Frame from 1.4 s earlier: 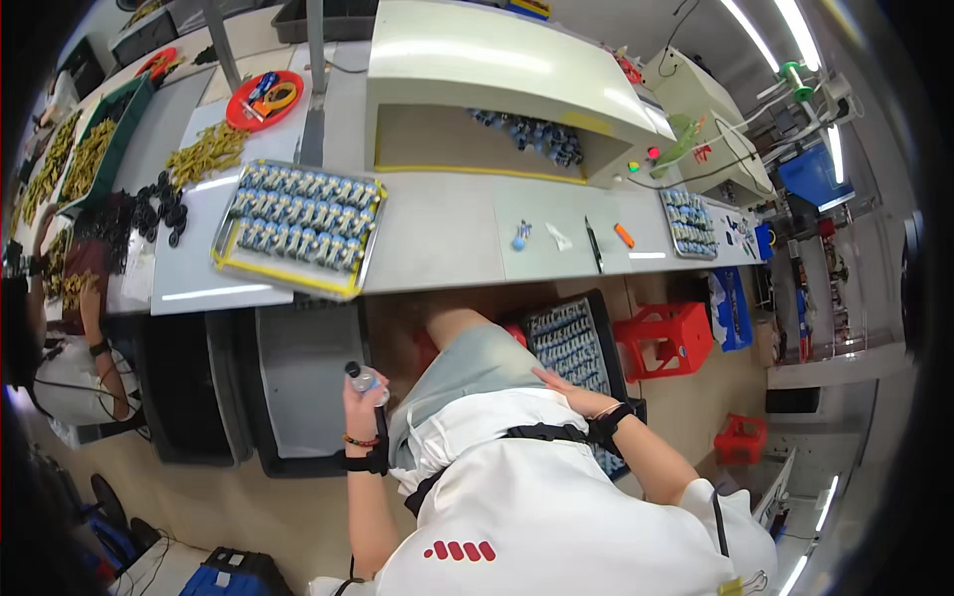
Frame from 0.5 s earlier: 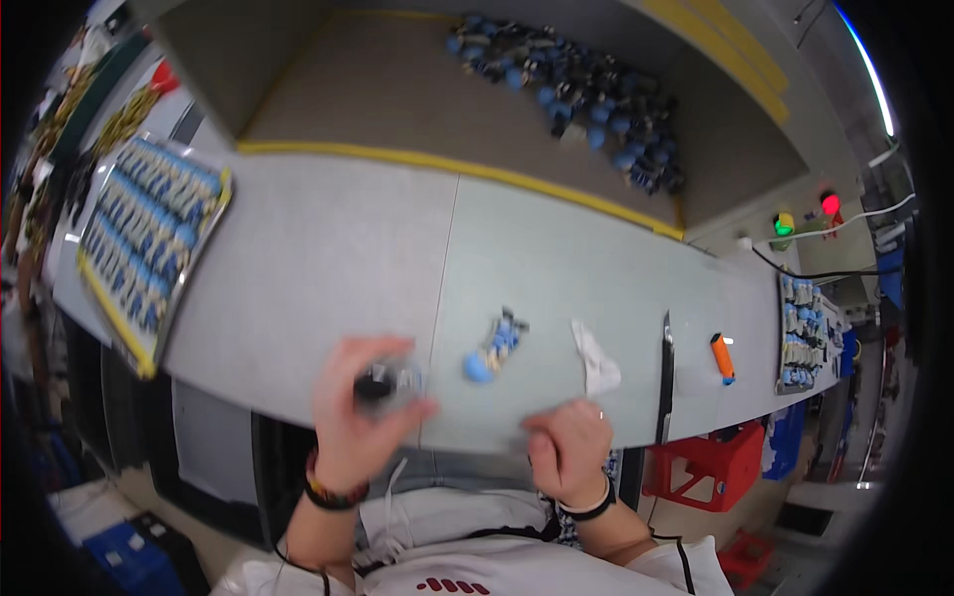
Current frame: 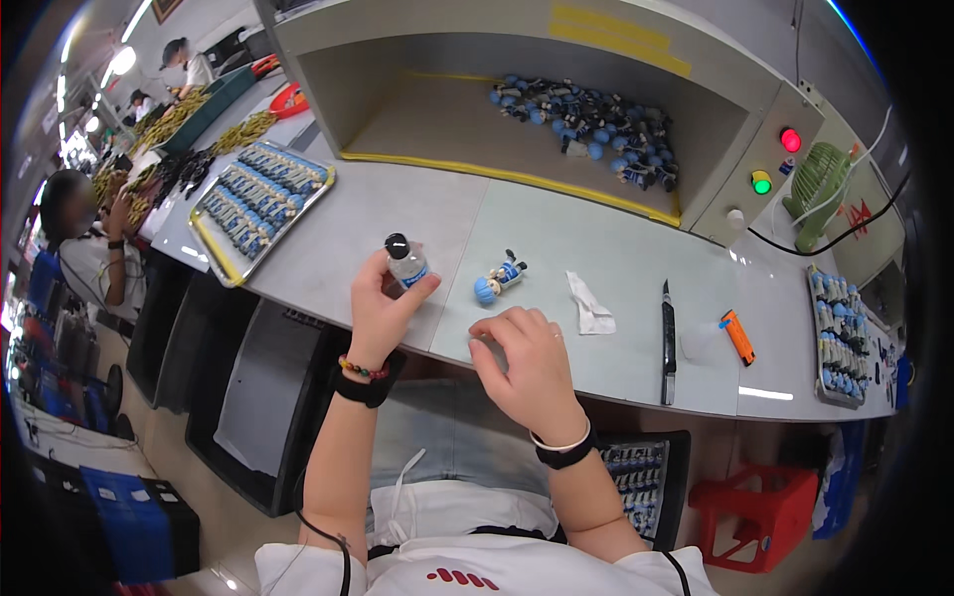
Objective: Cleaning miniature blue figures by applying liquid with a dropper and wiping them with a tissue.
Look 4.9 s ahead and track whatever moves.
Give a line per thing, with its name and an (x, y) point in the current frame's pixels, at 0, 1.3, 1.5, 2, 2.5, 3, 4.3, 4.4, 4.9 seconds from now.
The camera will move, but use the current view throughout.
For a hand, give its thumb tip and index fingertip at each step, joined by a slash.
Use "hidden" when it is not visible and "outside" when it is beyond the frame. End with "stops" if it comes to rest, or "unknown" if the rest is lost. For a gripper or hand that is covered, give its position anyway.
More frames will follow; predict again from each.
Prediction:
clear bottle with blue label: (410, 268) (358, 267) (363, 256) (362, 252) (363, 248) (362, 245) (337, 238) stops
black cap with brush applicator: (396, 244) (380, 235) (377, 233) (378, 230) (379, 226) (356, 217) (387, 154) (421, 155) (416, 305)
left hand: (432, 277)/(416, 252) (394, 270)/(372, 255) (397, 269)/(377, 249) (401, 272)/(383, 240) (400, 273)/(383, 241) (401, 272)/(381, 238) (365, 332)/(361, 419) (371, 332)/(362, 420) (375, 340)/(361, 424)
right hand: (480, 348)/(483, 340) (346, 228)/(385, 229) (363, 228)/(393, 227) (379, 242)/(370, 224) (393, 233)/(382, 215) (357, 228)/(356, 199) (382, 162)/(385, 125) (394, 170)/(440, 113) (394, 332)/(429, 287)

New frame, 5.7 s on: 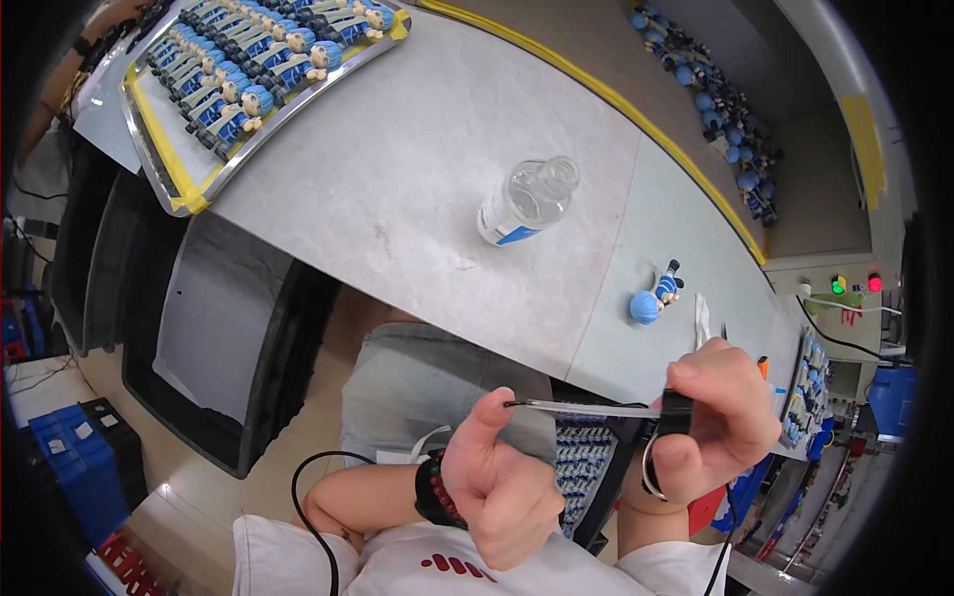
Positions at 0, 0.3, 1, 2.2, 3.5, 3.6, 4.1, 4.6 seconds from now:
black cap with brush applicator: (674, 413) (664, 414) (674, 415) (660, 447) (690, 446) (638, 451) (635, 449) (648, 460)
right hand: (629, 440)/(675, 368) (617, 438)/(662, 366) (621, 443)/(674, 361) (609, 495)/(661, 402) (646, 492)/(707, 381) (591, 509)/(646, 408) (583, 494)/(636, 405) (594, 509)/(651, 415)

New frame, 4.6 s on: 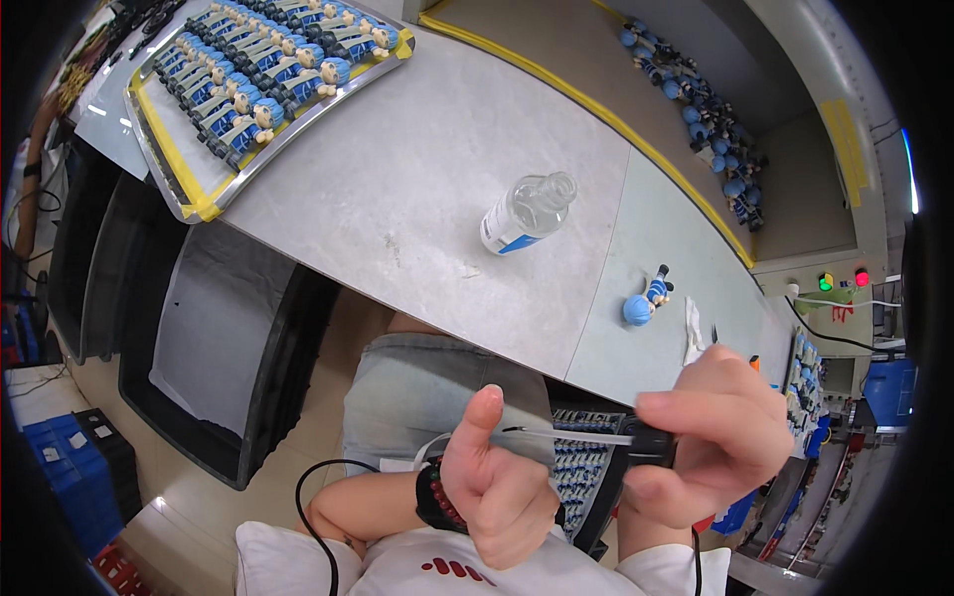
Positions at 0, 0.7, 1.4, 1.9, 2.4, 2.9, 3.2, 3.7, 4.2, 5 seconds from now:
black cap with brush applicator: (650, 444) (654, 428) (792, 165) (664, 130) (518, 173) stops
crumpled white tissue: (693, 331) (693, 331) (693, 331) (693, 331) (693, 331) (713, 336) (708, 356) (563, 428) (530, 408) (546, 413)
right hand: (604, 490)/(650, 400) (623, 491)/(664, 387) (810, 181)/(809, 117) (669, 150)/(666, 92) (737, 338)/(752, 304) (693, 364)/(709, 340) (684, 379)/(691, 375) (589, 445)/(601, 435) (527, 450)/(541, 443) (554, 442)/(556, 451)

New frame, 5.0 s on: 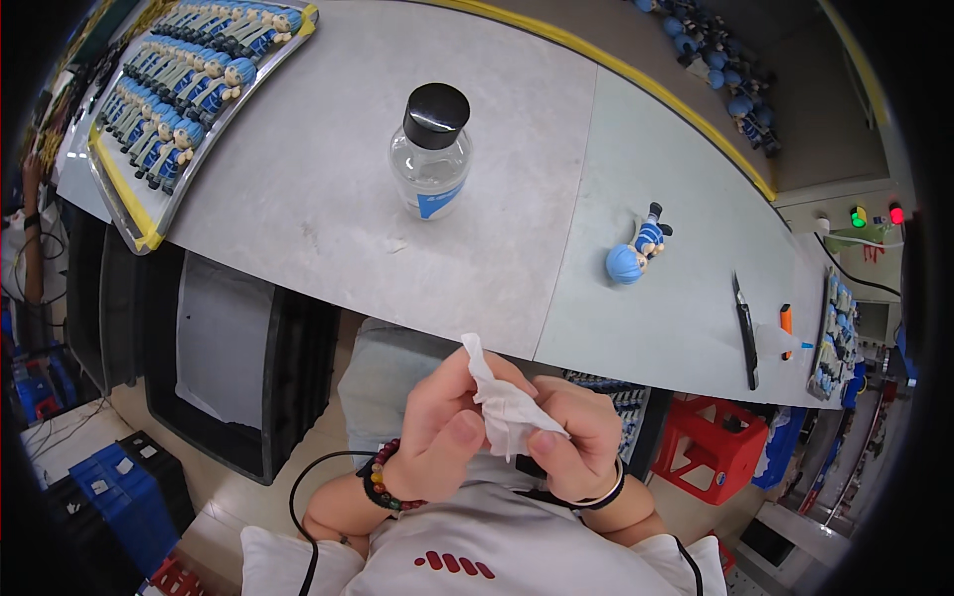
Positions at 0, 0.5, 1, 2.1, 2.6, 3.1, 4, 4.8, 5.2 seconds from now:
black cap with brush applicator: (435, 115) (435, 115) (435, 115) (561, 61) (618, 450) (623, 424) (633, 436) (625, 459) (616, 466)
crumpled white tissue: (505, 404) (482, 423) (594, 287) stops
left hand: (458, 415)/(514, 405) (448, 383)/(473, 413) (330, 330)/(386, 455) (369, 373)/(390, 499) (393, 383)/(399, 507) (406, 377)/(431, 507) (403, 376)/(430, 504) (408, 380)/(427, 498) (400, 381)/(420, 498)
right hand: (525, 434)/(533, 442) (487, 455)/(489, 451) (606, 318)/(617, 302) (495, 84)/(501, 26) (543, 489)/(595, 407) (557, 444)/(593, 384) (561, 457)/(605, 395) (549, 476)/(589, 425) (540, 523)/(593, 438)

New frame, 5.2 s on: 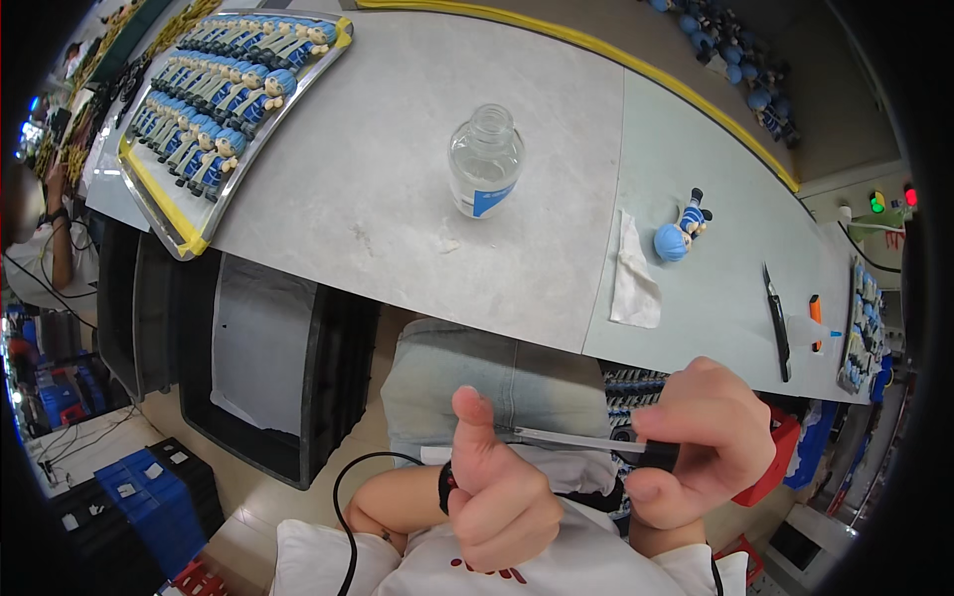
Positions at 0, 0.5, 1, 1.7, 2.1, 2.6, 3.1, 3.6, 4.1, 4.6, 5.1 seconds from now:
black cap with brush applicator: (660, 453) (679, 456) (656, 448) (659, 422) (731, 27) (538, 81) (473, 111) stops
crumpled white tissue: (634, 279) (634, 279) (634, 279) (634, 279) (634, 279) (634, 279) (634, 279) (634, 279) (552, 395) (547, 396) (588, 442)
left hand: (455, 376)/(470, 493) (462, 374)/(481, 489) (468, 388)/(498, 486) (462, 401)/(490, 487) (452, 373)/(488, 472) (448, 368)/(484, 467) (437, 363)/(481, 456) (437, 379)/(498, 436) (560, 447)/(556, 364) (528, 403)/(561, 408) (579, 453)/(600, 442)
right hand: (595, 505)/(642, 421) (602, 526)/(663, 414) (592, 484)/(637, 406) (569, 485)/(638, 382) (717, 24)/outside (522, 100)/(514, 11) (637, 316)/(653, 288) (663, 316)/(673, 312) (600, 400)/(605, 388) (561, 426)/(575, 423) (603, 418)/(613, 426)

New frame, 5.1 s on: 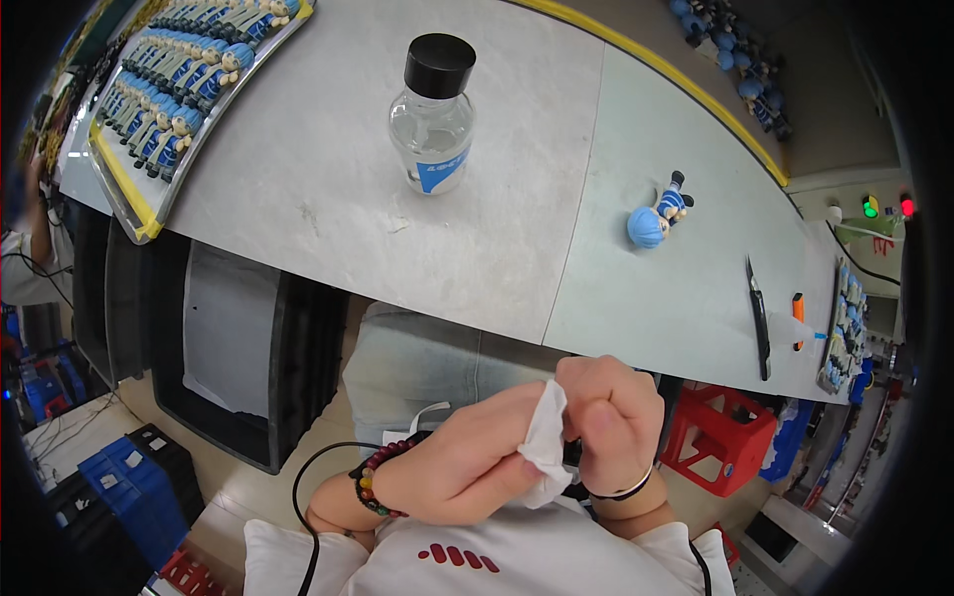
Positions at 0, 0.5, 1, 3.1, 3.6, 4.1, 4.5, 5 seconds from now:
crumpled white tissue: (546, 443) (569, 427) (565, 422) (562, 361) (585, 374) (554, 425) (549, 430) (565, 434)
left hand: (537, 453)/(561, 442) (552, 451)/(552, 438) (548, 458)/(542, 444) (437, 300)/(304, 234) (374, 463)/(474, 344) (519, 420)/(519, 406) (518, 427)/(515, 423) (529, 454)/(537, 441)
right hand: (564, 417)/(576, 425) (581, 390)/(563, 420) (615, 362)/(584, 409) (617, 331)/(600, 323) (655, 337)/(637, 329) (620, 383)/(601, 378) (624, 390)/(603, 384) (632, 380)/(612, 371)

